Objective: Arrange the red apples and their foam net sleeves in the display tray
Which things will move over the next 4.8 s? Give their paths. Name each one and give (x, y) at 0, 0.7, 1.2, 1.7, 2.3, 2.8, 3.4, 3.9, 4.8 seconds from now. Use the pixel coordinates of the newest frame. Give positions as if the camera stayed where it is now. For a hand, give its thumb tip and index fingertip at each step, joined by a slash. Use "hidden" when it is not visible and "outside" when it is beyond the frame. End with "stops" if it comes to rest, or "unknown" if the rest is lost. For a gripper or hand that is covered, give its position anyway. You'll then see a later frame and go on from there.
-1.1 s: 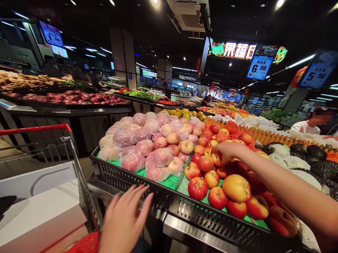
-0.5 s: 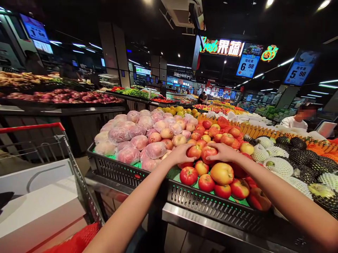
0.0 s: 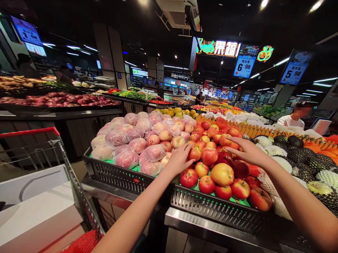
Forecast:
left hand: (194, 159)/(193, 144) (228, 181)/(224, 160) (228, 183)/(224, 158) (249, 199)/(240, 179) (246, 195)/(240, 183) (225, 194)/(237, 186) (233, 143)/(225, 133) (216, 148)/(215, 139) (237, 170)/(229, 161)
right hand: (226, 150)/(225, 139) (237, 172)/(245, 162) (258, 187)/(263, 177) (256, 202)/(266, 192) (264, 190)/(266, 185) (242, 177)/(239, 159) (260, 150)/(257, 148) (258, 152)/(254, 150) (238, 178)/(236, 162)

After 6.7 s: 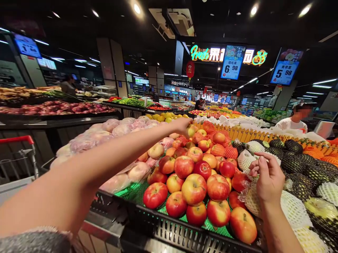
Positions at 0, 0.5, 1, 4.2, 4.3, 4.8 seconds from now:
small yellow apple: (191, 131) (193, 145) hidden (190, 143) stops
yellow-red apple: (220, 138) (220, 138) (220, 138) hidden hidden (229, 151)
red foam net sleeve: (226, 139) (226, 139) (226, 139) (226, 142) (228, 142) (236, 163)
left hand: (190, 140)/(193, 125) (187, 152)/(199, 144) (223, 140)/(218, 132) (226, 154)/(221, 139) (226, 151)/(225, 133) (234, 170)/(236, 148)
right hand: (259, 156)/(254, 155) (255, 156)/(252, 155) (253, 156)/(251, 155) (249, 158)/(248, 159) (249, 157)/(248, 157) (240, 161)/(238, 154)

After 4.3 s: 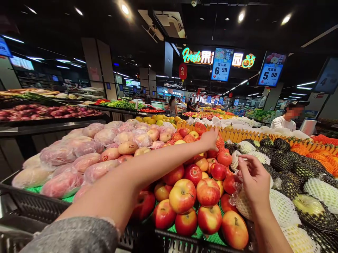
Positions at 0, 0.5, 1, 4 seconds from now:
yellow-red apple: hidden (219, 153) (216, 155) (212, 156)
red foam net sleeve: (219, 143) (225, 165) (229, 171) hidden
left hand: (217, 153)/(216, 134) (225, 172)/(226, 150) (219, 145)/(219, 147) (170, 136)/(169, 133)
right hand: (238, 158)/(238, 158) (229, 162)/(228, 155) (238, 166)/(237, 163) (228, 163)/(229, 158)

